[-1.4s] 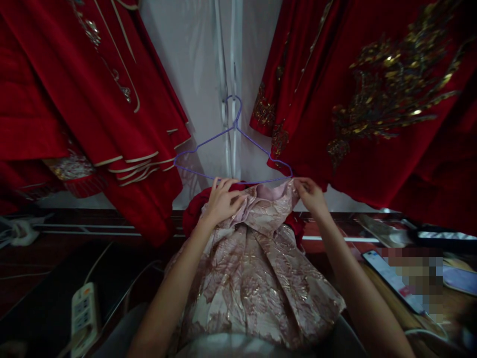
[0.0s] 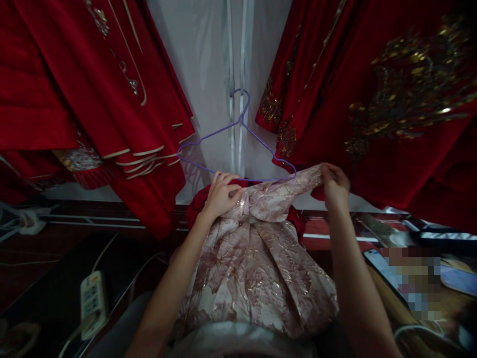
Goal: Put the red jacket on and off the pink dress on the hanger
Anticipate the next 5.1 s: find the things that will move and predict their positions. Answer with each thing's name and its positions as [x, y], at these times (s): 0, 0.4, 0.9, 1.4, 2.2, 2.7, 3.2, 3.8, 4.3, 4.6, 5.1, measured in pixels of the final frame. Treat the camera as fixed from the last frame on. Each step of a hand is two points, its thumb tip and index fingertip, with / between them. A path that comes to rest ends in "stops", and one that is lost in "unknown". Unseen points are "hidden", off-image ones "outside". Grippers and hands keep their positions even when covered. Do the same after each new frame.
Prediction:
red jacket: [198, 205] [198, 205] [198, 205] [198, 205] [198, 205] [198, 205] [194, 212] [190, 211] [181, 190] [196, 186] [209, 179]
left hand: [245, 190]/[244, 192] [253, 192]/[252, 193] [244, 188]/[244, 190] [254, 184]/[256, 186] [182, 158]/[186, 162] [192, 146]/[202, 148] [204, 197]/[203, 195] [197, 200]/[197, 195] [198, 152]/[196, 153] [216, 136]/[211, 136] [220, 138]/[217, 146]
right hand: [324, 168]/[321, 165] [302, 142]/[299, 139] [328, 169]/[327, 165] [287, 146]/[285, 147] [287, 143]/[292, 152] [289, 142]/[294, 151] [288, 142]/[293, 152] [288, 142]/[292, 152] [288, 141]/[295, 148] [286, 145]/[291, 152] [257, 148]/[265, 155]

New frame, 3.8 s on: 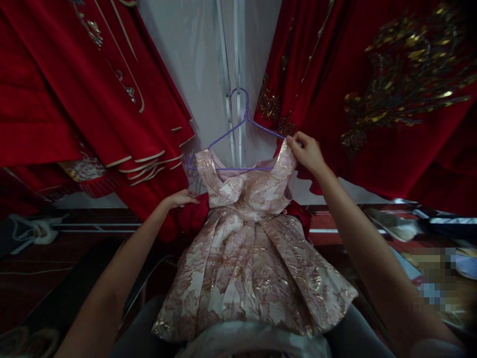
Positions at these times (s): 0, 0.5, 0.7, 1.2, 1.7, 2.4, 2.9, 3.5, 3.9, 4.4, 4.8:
red jacket: [194, 213] [184, 193] [198, 189] [211, 180] [226, 158] [253, 153] [252, 154] [243, 151] [242, 150] [245, 152] [248, 152]
left hand: [201, 202]/[201, 197] [198, 154]/[197, 155] [215, 136]/[210, 137] [219, 138]/[217, 147] [218, 148]/[215, 152] [223, 151]/[222, 153] [226, 151]/[225, 155] [221, 149]/[216, 153] [217, 150]/[213, 152] [224, 167]/[220, 162] [224, 167]/[221, 162]
right hand: [289, 138]/[293, 147] [289, 137]/[296, 144] [286, 141]/[292, 148] [257, 146]/[265, 152] unknown

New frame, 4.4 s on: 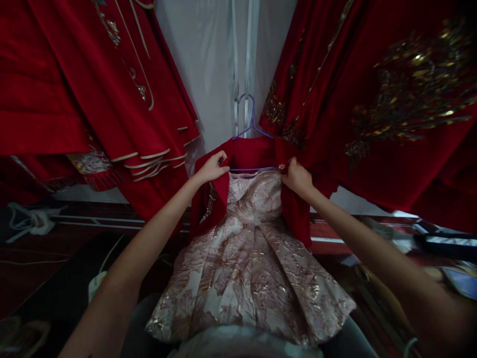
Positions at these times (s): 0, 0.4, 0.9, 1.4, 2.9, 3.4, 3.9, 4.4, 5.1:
red jacket: [252, 155] [254, 156] [254, 156] [252, 185] [253, 188] [253, 185] [253, 184] [251, 181] [250, 181]
left hand: [228, 168]/[225, 163] [227, 169]/[225, 164] [229, 168]/[223, 162] [247, 179]/[247, 178] [250, 179]/[249, 180] [242, 173]/[251, 179] unknown
right hand: [284, 174]/[288, 163] [301, 169]/[299, 166] [283, 167]/[285, 159] [260, 172]/[263, 168] [253, 176]/[249, 167] [248, 196]/[258, 166] [267, 202]/[263, 195] [236, 200]/[241, 193] [231, 189]/[231, 184]

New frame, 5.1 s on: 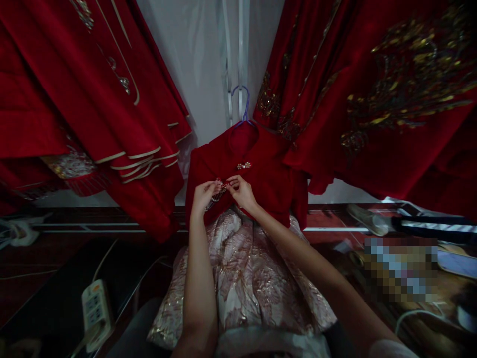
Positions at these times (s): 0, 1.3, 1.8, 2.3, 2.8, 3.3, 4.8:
left hand: [218, 182]/[220, 183] [225, 212]/[224, 205] [224, 210]/[225, 208] [226, 210]/[226, 207] stops
right hand: [228, 186]/[228, 181] [238, 209]/[241, 206] [232, 211]/[237, 209] [230, 207]/[231, 205] [232, 205]/[232, 204] [232, 207]/[232, 204] [233, 219]/[234, 207]

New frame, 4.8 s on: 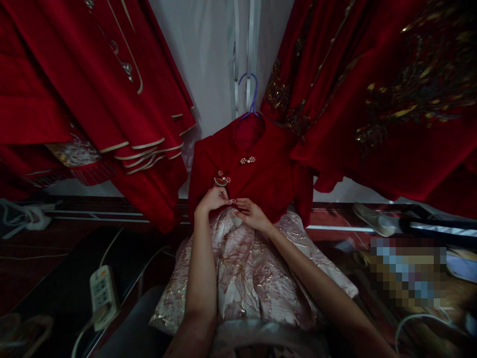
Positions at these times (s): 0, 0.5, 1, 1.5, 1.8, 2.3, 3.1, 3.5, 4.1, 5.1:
red jacket: [248, 173] [250, 173] [249, 173] [249, 174] [250, 173] [250, 174] [261, 174] [264, 175] [256, 137] [321, 217]
pink brocade dress: [244, 259] [244, 259] [244, 259] [244, 259] [244, 259] [244, 259] [244, 259] [244, 259] [244, 259] [264, 245]
left hand: [231, 203]/[227, 201] [230, 202]/[226, 201] [231, 201]/[228, 200] [238, 207]/[236, 205] [226, 178]/[229, 179] [226, 179]/[228, 179] [255, 164]/[253, 161] [250, 156]/[250, 153] [205, 126]/[206, 120] [210, 150]/[212, 146]
right hand: [235, 214]/[237, 202] [234, 215]/[235, 203] [234, 214]/[235, 203] [236, 212]/[243, 201] [247, 202]/[249, 199] [244, 205]/[247, 201] [264, 205]/[273, 205] [267, 159]/[266, 156] [282, 136]/[295, 129] [310, 135]/[308, 136]

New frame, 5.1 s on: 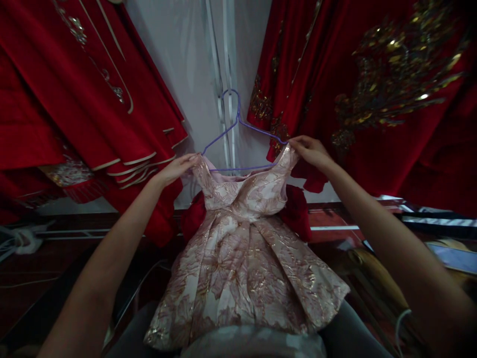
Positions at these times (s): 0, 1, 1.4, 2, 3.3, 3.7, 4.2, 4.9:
red jacket: [296, 211] [296, 211] [296, 211] [296, 211] [296, 211] [296, 211] [236, 217] [195, 221]
left hand: [198, 161]/[201, 157] [244, 183]/[243, 185] [245, 191]/[242, 193] [242, 192]/[239, 194] [187, 158]/[190, 160] [203, 149]/[204, 152] unknown
right hand: [290, 142]/[289, 143] [291, 156]/[289, 156] [307, 161]/[305, 161] [307, 158]/[308, 160] [280, 138]/[282, 144] [280, 139]/[283, 146] stops

